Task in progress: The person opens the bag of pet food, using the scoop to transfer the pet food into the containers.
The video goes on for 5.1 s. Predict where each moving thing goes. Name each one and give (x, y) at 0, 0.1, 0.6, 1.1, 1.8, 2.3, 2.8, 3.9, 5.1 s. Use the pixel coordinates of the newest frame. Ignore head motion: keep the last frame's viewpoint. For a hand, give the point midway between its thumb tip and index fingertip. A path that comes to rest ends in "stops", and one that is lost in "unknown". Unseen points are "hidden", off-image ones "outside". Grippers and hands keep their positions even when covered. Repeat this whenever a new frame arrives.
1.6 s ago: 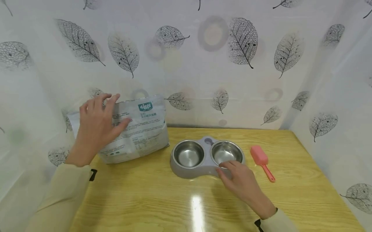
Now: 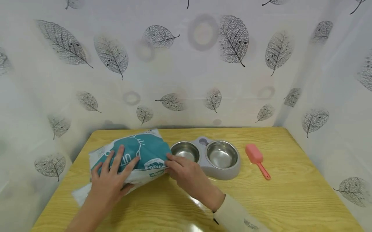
left hand: (136, 173) (136, 173) (134, 174) (135, 192) (141, 192) (141, 192) (143, 193) (146, 190) (135, 175)
right hand: (165, 168) (165, 168) (166, 166) (172, 162) (162, 188) (156, 189) (156, 184) (157, 185) (164, 191)

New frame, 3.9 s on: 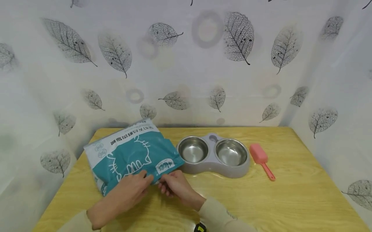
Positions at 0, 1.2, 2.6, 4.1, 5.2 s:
pink plastic scoop: (261, 159) (261, 159) (261, 159) (271, 146) (162, 186)
left hand: (149, 188) (138, 174) (135, 139) (136, 141) (137, 143)
right hand: (159, 183) (166, 189) (179, 180) (272, 154) (167, 192)

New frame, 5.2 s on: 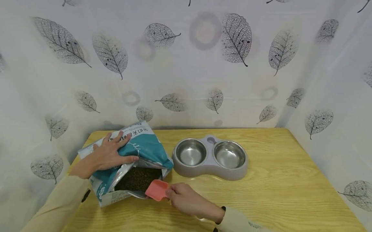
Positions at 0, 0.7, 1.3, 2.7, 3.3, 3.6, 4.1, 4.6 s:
pink plastic scoop: (160, 191) (150, 185) (143, 185) (151, 178) (192, 150) (200, 150) (198, 147) (193, 147)
right hand: (165, 197) (153, 192) (145, 193) (157, 187) (195, 158) (205, 158) (204, 158) (198, 157)

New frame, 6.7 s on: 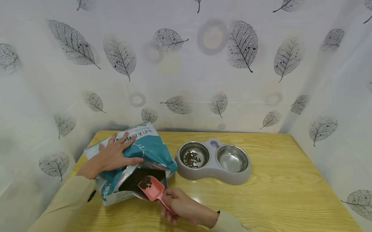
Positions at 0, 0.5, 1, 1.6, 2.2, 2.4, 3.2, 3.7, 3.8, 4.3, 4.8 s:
pink plastic scoop: (153, 190) (152, 182) (188, 154) (205, 151) (205, 149) (201, 148) (163, 188) (159, 185) (157, 187) (148, 187) (151, 187)
right hand: (159, 202) (161, 193) (194, 163) (209, 159) (212, 159) (206, 159) (170, 199) (160, 197) (160, 199) (149, 198) (155, 200)

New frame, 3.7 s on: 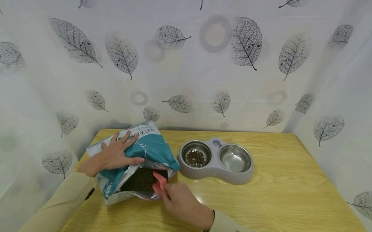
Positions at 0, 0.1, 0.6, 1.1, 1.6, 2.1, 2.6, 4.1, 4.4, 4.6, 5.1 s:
pink plastic scoop: (160, 184) (159, 186) (150, 186) (153, 186) (153, 184) (159, 175) (197, 151) (207, 151) (195, 159) (185, 172) (163, 191)
right hand: (162, 196) (161, 198) (151, 197) (157, 199) (158, 198) (166, 187) (201, 161) (210, 158) (204, 167) (198, 179) (169, 198)

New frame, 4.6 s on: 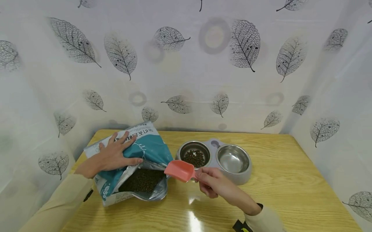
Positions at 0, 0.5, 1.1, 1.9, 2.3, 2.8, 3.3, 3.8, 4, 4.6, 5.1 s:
pink plastic scoop: (184, 172) (161, 192) (152, 190) (151, 186) (153, 189) (157, 176) (196, 147) (203, 150) (204, 147) (182, 165) (160, 185)
right hand: (196, 180) (168, 199) (150, 194) (150, 197) (153, 201) (162, 188) (201, 156) (208, 157) (210, 157) (194, 171) (166, 196)

